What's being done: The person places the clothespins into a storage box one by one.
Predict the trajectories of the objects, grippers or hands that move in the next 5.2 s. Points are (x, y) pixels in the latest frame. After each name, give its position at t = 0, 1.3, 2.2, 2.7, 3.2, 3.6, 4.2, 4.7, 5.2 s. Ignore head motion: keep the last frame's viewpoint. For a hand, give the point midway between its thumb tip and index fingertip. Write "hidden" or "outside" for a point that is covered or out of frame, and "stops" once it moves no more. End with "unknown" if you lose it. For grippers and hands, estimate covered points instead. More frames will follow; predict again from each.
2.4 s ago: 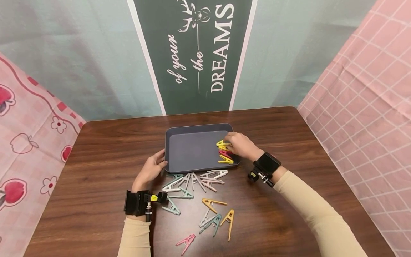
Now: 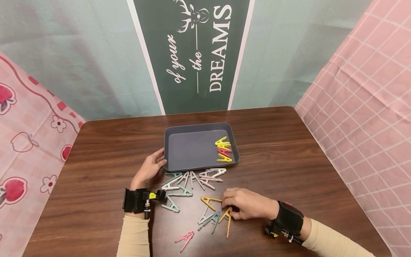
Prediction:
orange clothespin: (228, 217) (229, 217) (223, 187) (217, 170) (211, 158) (210, 157) (209, 160) stops
right hand: (231, 214) (232, 221) (225, 190) (220, 174) (214, 159) stops

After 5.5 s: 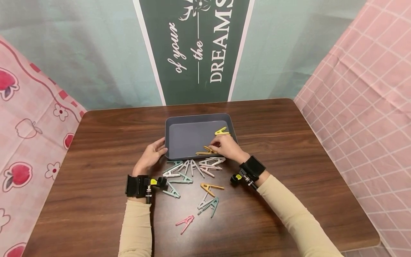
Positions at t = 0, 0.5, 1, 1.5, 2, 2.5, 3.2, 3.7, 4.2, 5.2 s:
pink clothespin: (187, 221) (187, 221) (187, 221) (187, 221) (187, 221) (187, 221) (187, 223) (187, 217) (188, 208) (192, 166)
right hand: (213, 148) (212, 155) (208, 165) (198, 186) (191, 207) (190, 224) (189, 227) (190, 221) (191, 212) (192, 170)

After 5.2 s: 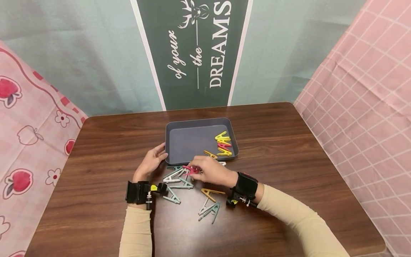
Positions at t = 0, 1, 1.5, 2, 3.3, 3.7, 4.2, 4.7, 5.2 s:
pink clothespin: (192, 171) (190, 152) (187, 155) stops
right hand: (192, 175) (193, 155) (191, 158) (190, 159) (198, 145) (218, 137) (238, 133) (237, 138) (238, 140)

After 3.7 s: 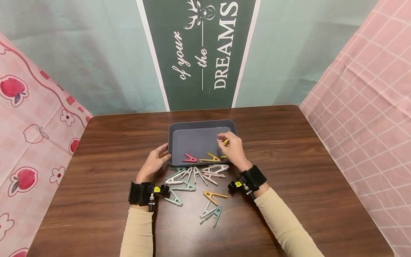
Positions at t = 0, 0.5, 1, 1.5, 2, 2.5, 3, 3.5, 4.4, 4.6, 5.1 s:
left hand: (172, 150) (172, 150) (170, 148) (170, 142) (195, 153) (228, 190) (232, 214) (227, 219) (226, 215) (226, 213) (228, 212)
right hand: (222, 139) (242, 135) (241, 140) (242, 143) stops

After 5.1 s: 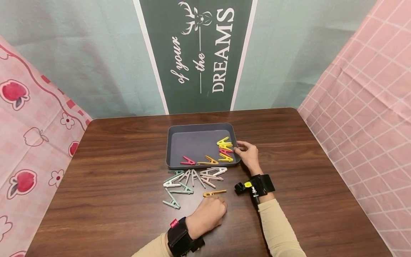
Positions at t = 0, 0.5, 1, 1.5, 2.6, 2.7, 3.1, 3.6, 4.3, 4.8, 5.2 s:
dark teal clothespin: hidden hidden (221, 203) (212, 186) (182, 157) (182, 155) (182, 152) hidden hidden hidden (185, 157)
left hand: (225, 215) (228, 216) (225, 205) (214, 188) (191, 158) (190, 157) (188, 153) stops

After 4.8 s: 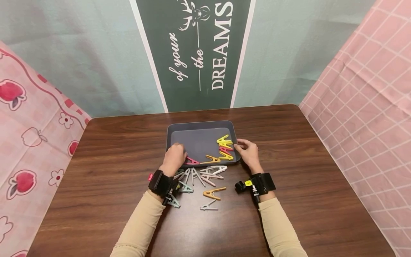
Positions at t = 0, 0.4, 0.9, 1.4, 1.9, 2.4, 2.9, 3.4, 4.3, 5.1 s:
orange clothespin: (211, 193) (211, 193) (211, 193) (211, 193) (211, 193) (211, 193) (213, 194) (213, 193) (212, 188) (206, 167)
left hand: (188, 154) (187, 152) (190, 156) (201, 165) (210, 175) (216, 190) (219, 198) (219, 198) (218, 191) (211, 169)

